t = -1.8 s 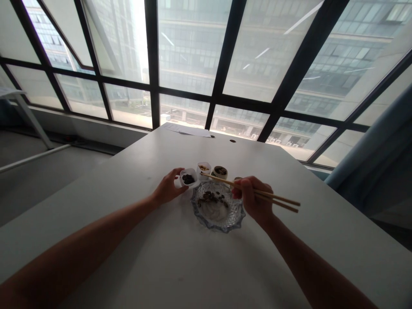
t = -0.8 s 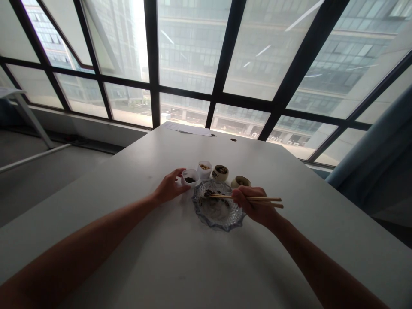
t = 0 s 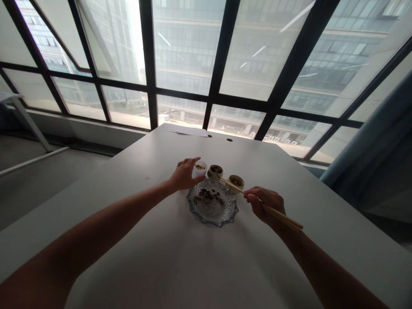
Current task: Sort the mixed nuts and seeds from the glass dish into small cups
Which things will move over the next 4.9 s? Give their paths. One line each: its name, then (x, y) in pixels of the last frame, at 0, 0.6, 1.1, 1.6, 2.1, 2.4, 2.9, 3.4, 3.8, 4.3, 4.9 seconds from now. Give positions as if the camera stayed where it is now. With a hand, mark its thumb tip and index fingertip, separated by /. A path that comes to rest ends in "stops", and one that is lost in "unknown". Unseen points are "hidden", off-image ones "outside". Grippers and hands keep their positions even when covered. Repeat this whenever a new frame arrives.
pair of wooden chopsticks: (257, 201) (257, 189) (255, 189) (250, 193) (259, 184) (248, 179) (246, 191) (243, 194) (255, 179) (220, 186) (241, 195)
left hand: (204, 177)/(200, 159) (218, 181)/(221, 161) (219, 179)/(217, 163) (182, 180)/(179, 168) (182, 185)/(179, 170) stops
right hand: (247, 195)/(244, 200) (246, 180)/(244, 187) (246, 178)/(241, 191) (240, 183)/(238, 195) (267, 172)/(253, 182) (241, 172)/(240, 179) (232, 187)/(238, 197) (228, 192)/(233, 201) (252, 166)/(247, 178) (205, 183)/(207, 188) (232, 187)/(235, 199)

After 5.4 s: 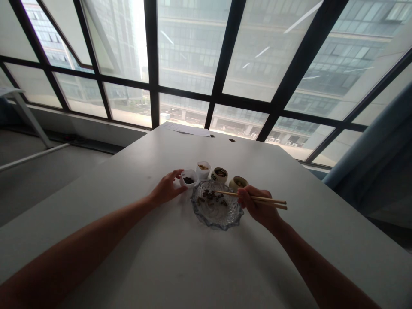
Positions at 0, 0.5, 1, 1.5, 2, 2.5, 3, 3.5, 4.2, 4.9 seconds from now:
pair of wooden chopsticks: (249, 198) (250, 207) (254, 198) (258, 204) (235, 190) (242, 195) (272, 178) (271, 185) (270, 182) (254, 188)
left hand: (185, 187)/(183, 171) (185, 187)/(183, 171) (185, 187)/(184, 171) (184, 186)/(181, 169) (185, 188)/(185, 172) (185, 187)/(182, 172) (207, 180)/(203, 161) (223, 182)/(223, 161) (224, 181)/(222, 168) (186, 179)/(183, 170)
right hand: (239, 190)/(241, 203) (238, 199)/(241, 212) (259, 187)/(249, 197) (256, 194)/(246, 200) (225, 181)/(221, 191) (231, 187)/(230, 200) (272, 165)/(259, 175) (266, 172)/(256, 182) (262, 166)/(257, 185) (240, 178)/(245, 194)

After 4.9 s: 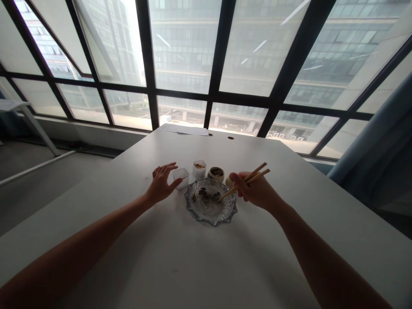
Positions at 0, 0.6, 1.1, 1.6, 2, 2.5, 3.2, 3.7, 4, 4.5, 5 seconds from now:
pair of wooden chopsticks: (243, 183) (261, 174) (252, 181) (239, 190) (237, 193) (254, 174) (233, 180) (234, 192) (236, 191) (238, 190) (239, 190)
right hand: (229, 174)/(237, 189) (249, 162)/(246, 173) (237, 172)/(242, 187) (224, 186)/(238, 197) (220, 191)/(238, 202) (249, 161)/(244, 175) (223, 170)/(222, 183) (221, 187)/(226, 198) (226, 185)/(228, 196) (228, 182)/(229, 193) (230, 181)/(230, 192)

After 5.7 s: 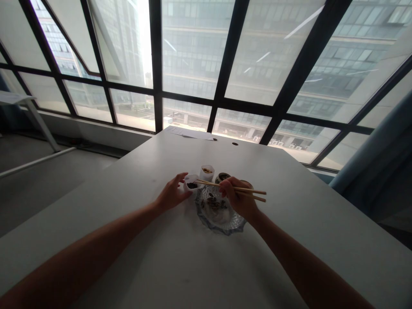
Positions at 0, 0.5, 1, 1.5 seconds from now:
pair of wooden chopsticks: (231, 188) (248, 202) (264, 187) (278, 192)
left hand: (191, 191)/(188, 175) (191, 191)/(187, 174) (193, 187)/(187, 169) (231, 186)/(226, 169)
right hand: (223, 181)/(221, 190) (236, 192)/(237, 205) (268, 174)/(256, 186) (270, 180)/(262, 189)

